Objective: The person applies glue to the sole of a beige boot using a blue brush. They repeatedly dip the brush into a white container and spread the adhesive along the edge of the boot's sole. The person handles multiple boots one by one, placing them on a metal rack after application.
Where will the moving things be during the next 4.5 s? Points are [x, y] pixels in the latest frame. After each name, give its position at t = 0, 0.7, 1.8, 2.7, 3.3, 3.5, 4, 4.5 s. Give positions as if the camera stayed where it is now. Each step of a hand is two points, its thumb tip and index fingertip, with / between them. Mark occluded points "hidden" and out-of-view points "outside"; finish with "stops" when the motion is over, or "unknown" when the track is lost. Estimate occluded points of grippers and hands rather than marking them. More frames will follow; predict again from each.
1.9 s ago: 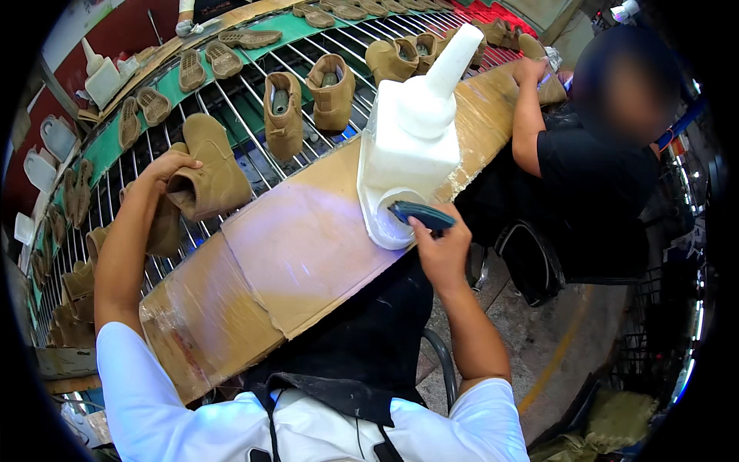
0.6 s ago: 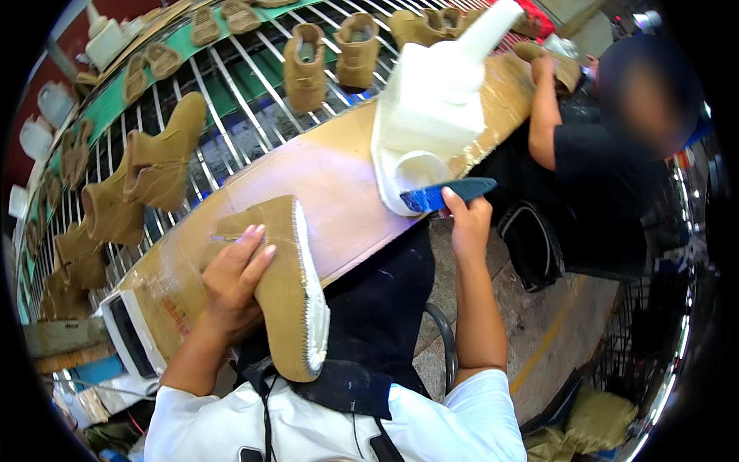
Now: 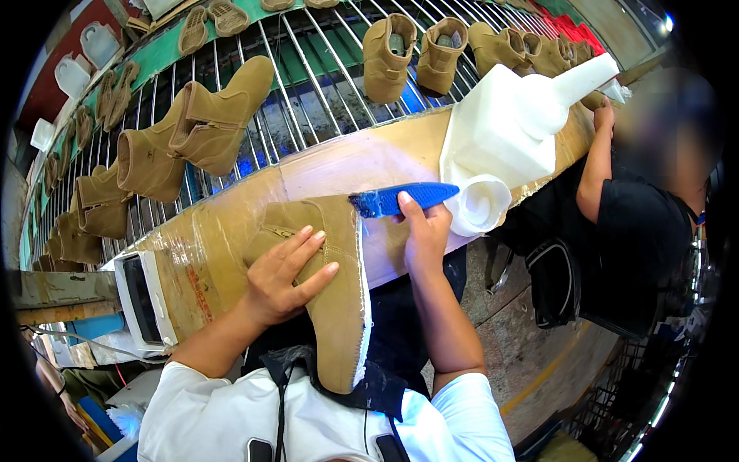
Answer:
blue glue brush: [403, 199] [404, 264] [426, 352] [442, 319] [489, 360] [503, 351] [544, 264] [497, 234]
beige suede boot: [329, 277] [321, 284] [324, 284] [337, 282] [360, 271] [370, 254] [352, 203] [303, 252]
left hand: [324, 279]/[337, 265] [317, 277]/[332, 270] [317, 278]/[340, 258] [316, 266]/[334, 231] [326, 256]/[352, 205] [320, 236]/[366, 185] [318, 226]/[330, 157] [292, 289]/[295, 209]
right hand: [404, 195]/[401, 198] [399, 268]/[400, 262] [419, 364]/[419, 342] [432, 343]/[443, 315] [485, 399]/[498, 344] [474, 376]/[511, 332] [536, 275]/[543, 253] [492, 236]/[497, 230]

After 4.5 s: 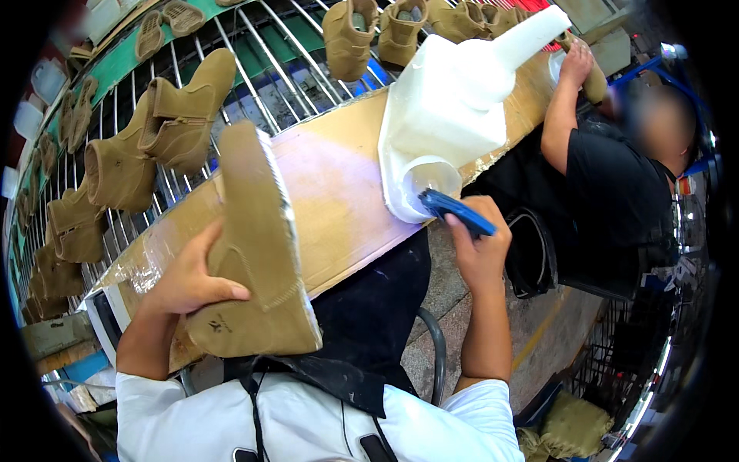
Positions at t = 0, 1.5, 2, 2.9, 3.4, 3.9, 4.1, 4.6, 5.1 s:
blue glue brush: [457, 211] [413, 326] [406, 355] [429, 216] [381, 270] [396, 350] [397, 371] [384, 400] [357, 388]
beige suede boot: [256, 256] [289, 282] [279, 287] [259, 287] [252, 290] [240, 296] [235, 305] [223, 323] [214, 330]
left hand: [250, 297]/[245, 214] [285, 344]/[286, 235] [277, 328]/[285, 233] [240, 272]/[259, 233] [247, 275]/[265, 234] [221, 258]/[250, 233] [208, 248]/[247, 236] [207, 257]/[257, 248] [240, 281]/[288, 263]
right hand: [452, 214]/[457, 207] [414, 352]/[414, 314] [393, 364]/[406, 338] [435, 221]/[437, 206] [381, 280]/[383, 261] [388, 361]/[393, 335] [382, 384]/[398, 356] [377, 402]/[386, 389] [361, 387]/[355, 376]

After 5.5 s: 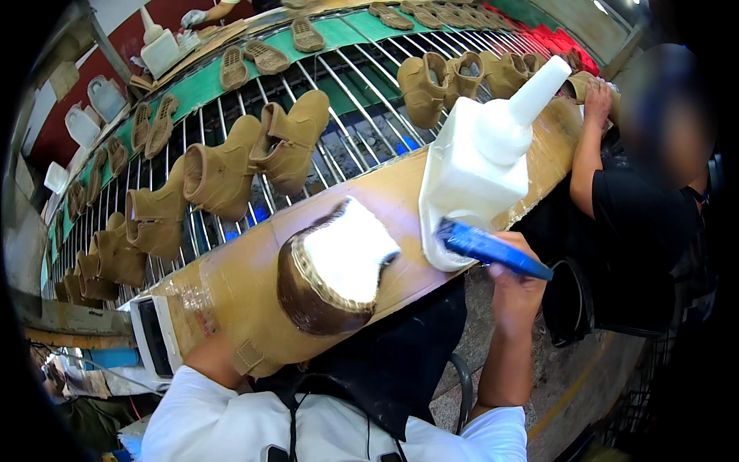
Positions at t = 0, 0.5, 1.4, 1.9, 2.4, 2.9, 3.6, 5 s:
blue glue brush: [493, 249] [541, 260] [513, 253] [499, 243] [455, 241] [462, 238] [442, 273] [389, 318]
beige suede boot: [318, 289] [367, 96] [380, 106] stops
beige suede boot: [289, 142] [289, 142] [318, 118] [325, 124] stops
beige suede boot: [219, 174] [219, 174] [219, 174] [233, 164] [233, 148] [285, 259] [303, 339] [302, 340]
left hand: [312, 263]/[346, 256] [377, 97]/[361, 89] [319, 144]/[299, 122] [263, 159]/[240, 112] [251, 167]/[218, 86] [318, 296]/[288, 217] [297, 332]/[302, 310] [294, 331]/[305, 323]
right hand: [498, 265]/[496, 247] [550, 267]/[544, 258] [521, 262]/[521, 248] [492, 247]/[498, 245] [450, 252]/[456, 239] [462, 250]/[466, 238] [448, 265]/[446, 262] [382, 325]/[385, 315]

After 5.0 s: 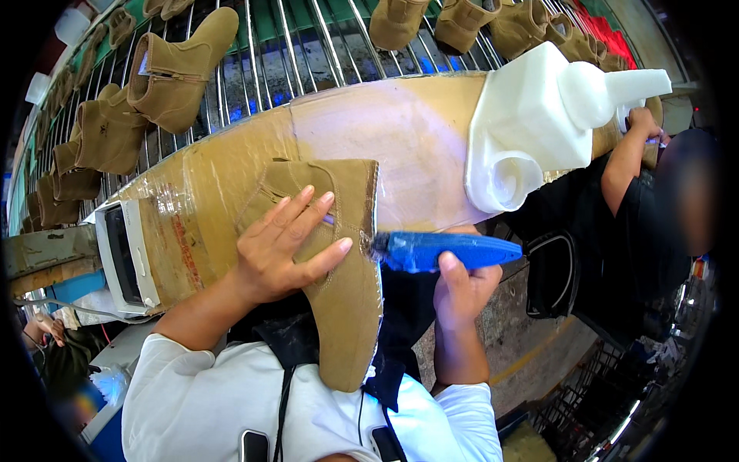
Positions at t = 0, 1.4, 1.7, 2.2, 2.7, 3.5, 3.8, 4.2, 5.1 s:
blue glue brush: [447, 251] [456, 342] [505, 322] [550, 335] [574, 284] [515, 224] [511, 182] [519, 241] [488, 317]
beige suede boot: [335, 260] [366, 266] [373, 263] [414, 249] [438, 186] [356, 233] [372, 252] [369, 242] [386, 235]
left hand: [325, 248]/[347, 241] [340, 233]/[367, 190] [342, 234]/[375, 189] [360, 230]/[404, 161] [369, 199]/[409, 112] [338, 280]/[343, 181] [346, 309]/[361, 199] [346, 307]/[358, 191] [377, 280]/[378, 166]
right hand: [440, 257]/[441, 245] [447, 356]/[472, 333] [518, 348]/[501, 310] [551, 370]/[555, 321] [560, 314]/[584, 269] [524, 223]/[520, 214] [527, 186]/[518, 170] [528, 255]/[526, 225] [467, 328]/[490, 306]

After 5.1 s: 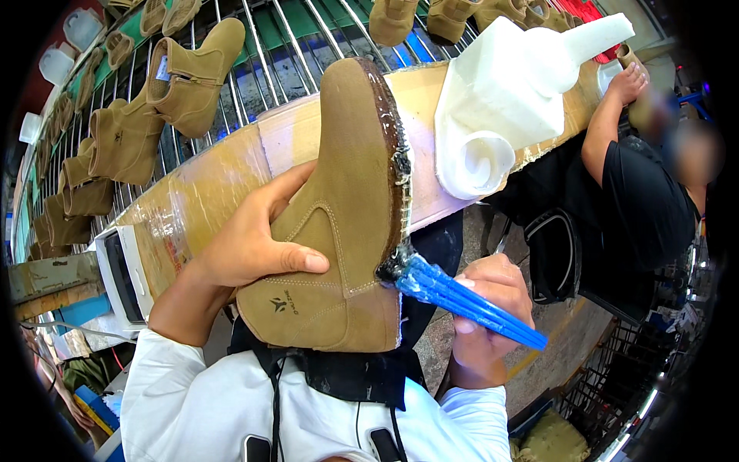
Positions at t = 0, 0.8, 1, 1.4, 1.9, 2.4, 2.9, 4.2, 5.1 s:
blue glue brush: [464, 299] [483, 277] [494, 268] [497, 237] [511, 177] [476, 216] [471, 224] [503, 324] [479, 281]
beige suede boot: [344, 225] [344, 225] [345, 224] [351, 230] [318, 226] [328, 225] [327, 225] [305, 247] [284, 239]
left hand: [335, 268]/[340, 165] [342, 265]/[340, 173] [343, 261]/[337, 168] [350, 273]/[345, 175] [312, 217]/[318, 171] [327, 203]/[330, 168] [329, 207]/[333, 166] [270, 178]/[332, 176] [260, 214]/[307, 201]
right hand: [443, 313]/[464, 287] [461, 282]/[476, 259] [484, 277]/[490, 254] [489, 253]/[497, 223] [506, 181]/[514, 167] [482, 214]/[481, 201] [459, 238]/[467, 218] [491, 335]/[516, 305] [472, 287]/[474, 253]

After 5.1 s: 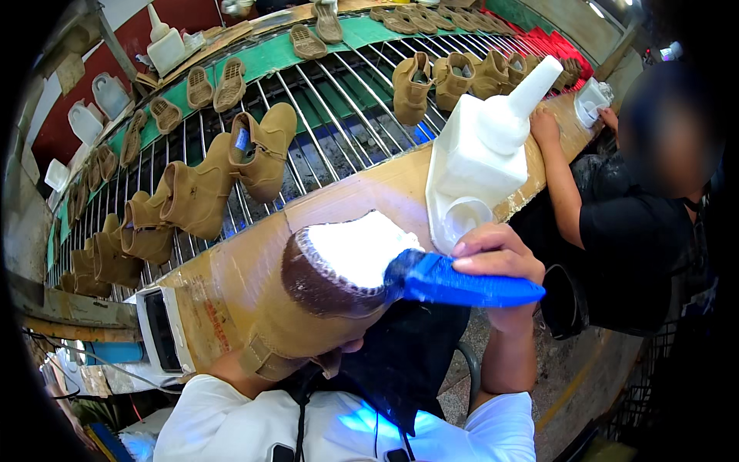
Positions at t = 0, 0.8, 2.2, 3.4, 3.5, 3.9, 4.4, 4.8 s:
blue glue brush: [465, 282] [515, 266] [507, 260] [496, 253] [489, 250] [498, 246] [477, 220] [488, 226]
beige suede boot: [323, 295] [297, 191] [360, 105] stops
beige suede boot with tag: [261, 152] [261, 152] [290, 116] stops
beige suede boot: [197, 194] [197, 194] [197, 194] [192, 143] [180, 172] [274, 238] [289, 303] [296, 324]
left hand: [306, 273]/[341, 263] [291, 151]/[312, 161] [292, 142]/[278, 138] [197, 148]/[160, 110] [182, 164]/[130, 129] [313, 277]/[251, 211] [292, 285]/[290, 244] [292, 296]/[286, 260]
right hand: [462, 287]/[458, 264] [521, 282]/[513, 270] [518, 266]/[509, 263] [499, 257]/[491, 253] [492, 252]/[484, 246] [499, 246]/[499, 239] [471, 224]/[484, 225] [479, 226]/[489, 226]

